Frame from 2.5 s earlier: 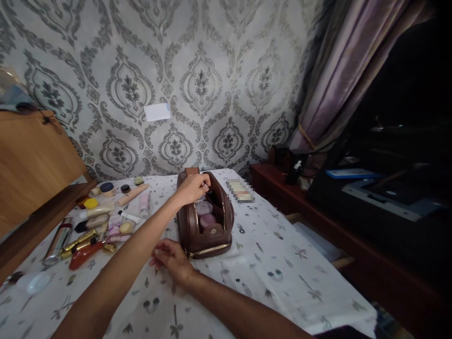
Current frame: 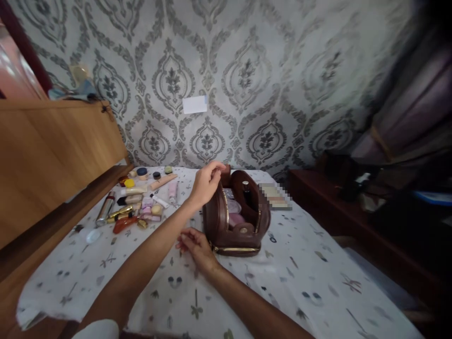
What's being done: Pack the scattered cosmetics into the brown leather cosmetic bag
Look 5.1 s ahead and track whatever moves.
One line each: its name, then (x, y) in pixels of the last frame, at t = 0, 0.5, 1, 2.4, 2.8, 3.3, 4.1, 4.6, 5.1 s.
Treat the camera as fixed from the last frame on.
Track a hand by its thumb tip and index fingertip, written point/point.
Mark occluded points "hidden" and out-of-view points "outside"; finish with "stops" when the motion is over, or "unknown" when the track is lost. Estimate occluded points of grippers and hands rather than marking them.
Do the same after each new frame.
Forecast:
white tube with black cap: (161, 202) hidden hidden (175, 216) (178, 220) (182, 220) (182, 223) (183, 229) (184, 228)
left hand: (218, 172)/(226, 171) (164, 197)/(169, 196) unknown
right hand: (179, 235)/(178, 235) (179, 234)/(177, 234) (178, 234)/(177, 234) (175, 239)/(180, 236) (173, 241)/(180, 234) (173, 242)/(179, 227) (181, 230)/(181, 230) (184, 228)/(182, 227) (186, 228)/(184, 226)

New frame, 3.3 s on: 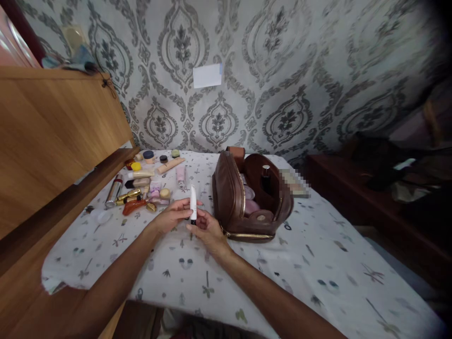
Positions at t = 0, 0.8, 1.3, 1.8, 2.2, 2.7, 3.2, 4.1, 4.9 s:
white tube with black cap: (194, 205) (194, 208) (194, 214) (196, 213) (187, 188) (231, 179) (259, 177) (270, 188) (268, 187)
left hand: (195, 212)/(202, 205) (190, 219)/(188, 211) (185, 218)/(185, 212) (183, 207)/(179, 209) (176, 188)/(170, 187) (217, 169)/(213, 167) (253, 166)/(251, 163) (267, 183)/(275, 183) (268, 178)/(271, 177)
right hand: (185, 226)/(190, 212) (193, 215)/(192, 215) (197, 214)/(194, 211) (199, 214)/(195, 211) (197, 216)/(195, 211) stops

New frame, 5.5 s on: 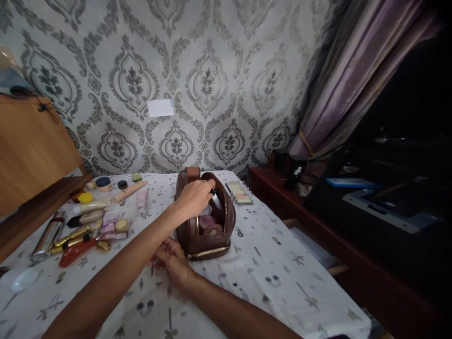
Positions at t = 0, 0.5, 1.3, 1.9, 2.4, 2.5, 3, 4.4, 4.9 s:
beige tube with metallic cap: (90, 217) (90, 217) hidden hidden hidden (112, 199) (140, 222) (130, 234) (145, 240)
left hand: (210, 195)/(214, 191) (207, 192)/(214, 189) (111, 213)/(117, 211) (97, 229)/(96, 227) unknown

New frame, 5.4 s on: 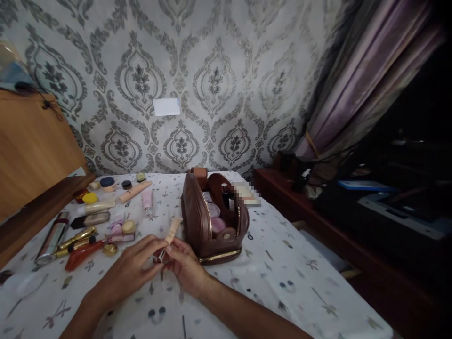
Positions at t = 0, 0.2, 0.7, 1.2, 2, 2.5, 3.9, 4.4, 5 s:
beige tube with metallic cap: (169, 237) (170, 234) (183, 175) (213, 183) (222, 192) hidden (220, 189) stops
left hand: (161, 260)/(171, 245) (155, 248)/(164, 238) (166, 168)/(164, 173) (208, 169)/(205, 176) (225, 179)/(216, 186) (224, 189)/(233, 193) (145, 220)/(142, 212) (143, 224)/(139, 225) (142, 223)/(142, 222)
right hand: (166, 247)/(161, 244) (167, 245)/(161, 245) (164, 245)/(158, 247) (165, 244)/(159, 246) (165, 246)/(159, 247) (166, 247)/(159, 248) (167, 249)/(159, 250) (163, 258)/(154, 260) (160, 263)/(151, 266)

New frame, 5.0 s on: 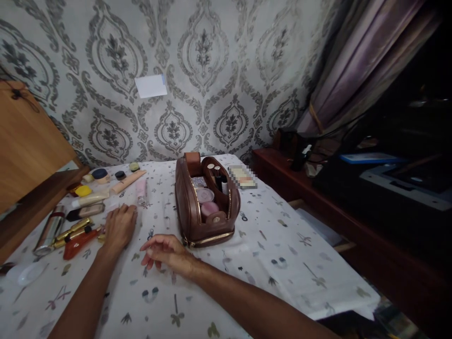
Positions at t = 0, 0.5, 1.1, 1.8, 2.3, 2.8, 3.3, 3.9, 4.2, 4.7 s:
gold cap with applicator wand: (102, 238) (102, 238) (102, 238) (102, 238) (102, 241) (107, 243) (107, 244) (120, 233) (122, 225) (129, 218)
orange bottle: (78, 244) (78, 244) (78, 244) hidden hidden hidden hidden (82, 259) stops
left hand: (134, 213)/(135, 211) (138, 214)/(140, 211) (141, 214)/(143, 208) unknown
right hand: (144, 250)/(140, 252) (141, 250)/(139, 253) (133, 277)/(133, 281) (125, 267)/(122, 272) (126, 268)/(122, 274) (124, 270)/(121, 273) (124, 270)/(122, 274) (125, 269)/(121, 274) (127, 270)/(121, 274) (128, 255)/(130, 238)

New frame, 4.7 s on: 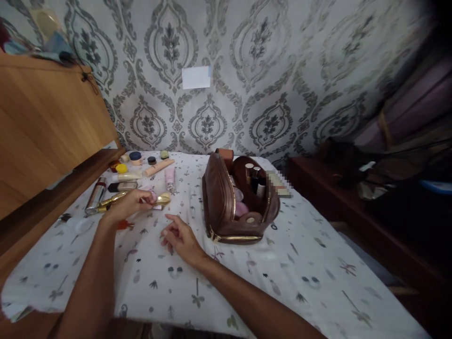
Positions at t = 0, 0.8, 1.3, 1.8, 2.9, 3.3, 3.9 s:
gold cap with applicator wand: (162, 200) (164, 216) stops
left hand: (154, 206)/(150, 208) (145, 206)/(144, 204) (149, 203)/(144, 207) (159, 195)/(160, 191) (123, 173)/(120, 168) (120, 169)/(118, 165) (135, 161)/(134, 148)
right hand: (161, 232)/(162, 217) (167, 224)/(170, 210) (166, 224)/(169, 212) (165, 224)/(169, 213) (165, 221)/(166, 214) (164, 222)/(163, 218) (167, 222)/(164, 220)

